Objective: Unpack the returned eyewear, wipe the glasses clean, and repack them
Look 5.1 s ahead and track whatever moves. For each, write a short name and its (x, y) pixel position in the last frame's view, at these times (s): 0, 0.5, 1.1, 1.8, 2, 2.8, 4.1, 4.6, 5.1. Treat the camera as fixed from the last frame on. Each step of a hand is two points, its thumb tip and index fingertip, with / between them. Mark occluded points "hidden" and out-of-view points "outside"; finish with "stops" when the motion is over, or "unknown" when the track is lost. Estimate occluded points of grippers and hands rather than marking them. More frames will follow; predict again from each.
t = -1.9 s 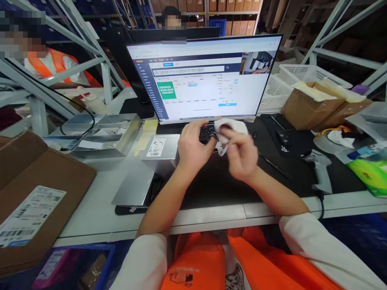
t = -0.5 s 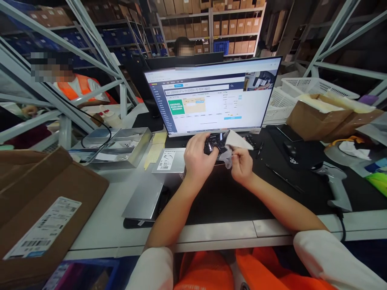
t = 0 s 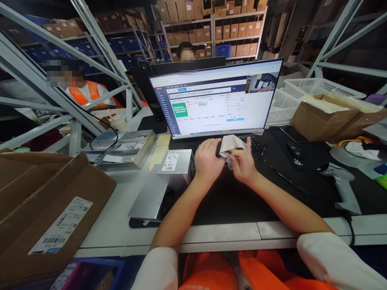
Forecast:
beige cleaning cloth: (232, 144) (237, 140) (229, 148) (236, 139) (235, 142) (232, 139) (244, 135) (239, 138) (237, 139)
left hand: (221, 149)/(222, 141) (221, 149)/(222, 141) (221, 149)/(220, 136) (216, 146)/(216, 137) stops
right hand: (232, 159)/(230, 159) (236, 154)/(233, 155) (230, 159)/(228, 161) (238, 155)/(235, 157) (231, 159)/(230, 162) (232, 158)/(230, 162) (254, 140)/(251, 143) (243, 152)/(239, 154) (237, 155)/(234, 158)

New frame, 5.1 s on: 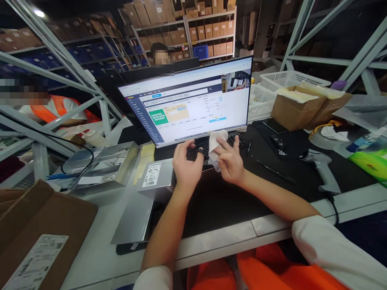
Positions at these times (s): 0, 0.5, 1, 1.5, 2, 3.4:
black-armed eyeglasses: (203, 151) (206, 147) (199, 150) (206, 158) (209, 158) (205, 156)
beige cleaning cloth: (218, 142) (228, 137) (240, 145) (213, 158) stops
left hand: (197, 149)/(195, 141) (197, 147)/(192, 141) (196, 150)/(199, 146) (208, 160)/(205, 143) (212, 160)/(202, 146) (209, 161)/(203, 143)
right hand: (220, 158)/(218, 161) (239, 134)/(237, 136) (243, 125)/(246, 130) (221, 155)/(210, 140) (224, 152)/(216, 142) (232, 136)/(212, 143)

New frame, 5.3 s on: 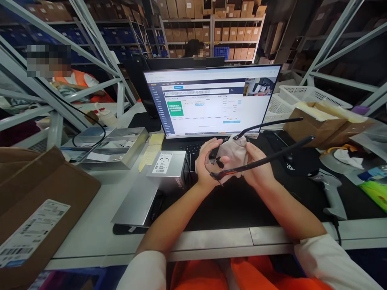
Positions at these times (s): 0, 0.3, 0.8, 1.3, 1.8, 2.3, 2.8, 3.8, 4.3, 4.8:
black-armed eyeglasses: (226, 157) (226, 155) (222, 153) (219, 153) (223, 157) (223, 154) (213, 146) (223, 153) (233, 157) (231, 160)
beige cleaning cloth: (233, 154) (235, 154) (231, 156) (229, 158) (230, 155) (225, 168) (268, 139) (269, 155) stops
left hand: (228, 158)/(219, 144) (227, 156)/(218, 143) (226, 156)/(218, 143) (222, 154)/(214, 143) (226, 158)/(219, 143) (223, 161)/(224, 143) (213, 149)/(210, 135) (220, 154)/(224, 139) (237, 168)/(236, 147) unknown
right hand: (241, 144)/(238, 145) (244, 141)/(238, 144) (241, 141)/(234, 142) (232, 148)/(225, 147) (236, 145)/(225, 146) (229, 150)/(223, 153) (287, 125)/(282, 129) (263, 149)/(262, 130) (260, 139)/(254, 147) (263, 140)/(254, 144)

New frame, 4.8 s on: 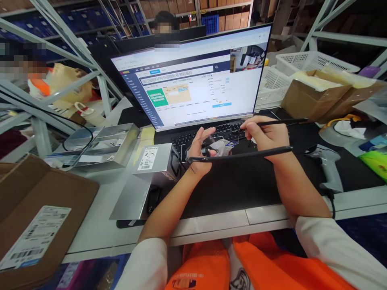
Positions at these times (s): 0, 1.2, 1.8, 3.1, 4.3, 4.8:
black-armed eyeglasses: (216, 148) (204, 148) (210, 139) (208, 134) (215, 148) (214, 137)
small spray bottle with blue label: (372, 144) (372, 144) (372, 144) outside hidden outside
right hand: (247, 123)/(240, 128) (248, 148)/(239, 146) (260, 134)/(253, 122) (384, 129)/outside unknown

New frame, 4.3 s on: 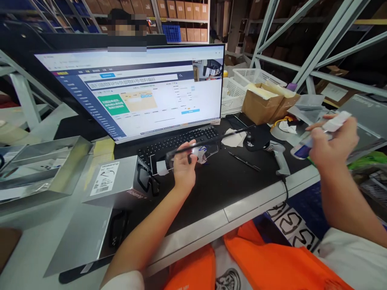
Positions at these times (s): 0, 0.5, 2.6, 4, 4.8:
black-armed eyeglasses: (187, 155) (185, 144) (192, 150) (166, 143) (176, 138)
small spray bottle with blue label: hidden (311, 123) hidden (293, 137) (293, 137)
white tissue: hidden hidden (208, 145) (246, 111) (189, 135)
left hand: (195, 155)/(189, 145) (187, 144)/(187, 144) (187, 150)/(192, 144) (166, 142)/(166, 139) (175, 141)/(167, 134)

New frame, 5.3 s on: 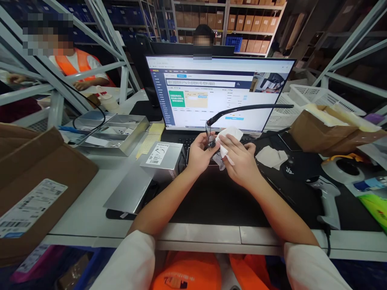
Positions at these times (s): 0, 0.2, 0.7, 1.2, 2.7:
black-armed eyeglasses: (220, 139) (221, 139) (218, 137) (216, 138) (223, 149)
white tissue: (229, 142) (227, 141) (224, 144) (226, 147) (246, 154)
left hand: (220, 143)/(214, 134) (221, 142)/(214, 134) (212, 135)/(205, 133) (214, 137)/(206, 134) (222, 145)/(227, 141)
right hand: (224, 155)/(216, 140) (215, 161)/(213, 148) (224, 154)/(215, 144) (228, 156)/(214, 147) (260, 153)/(242, 164)

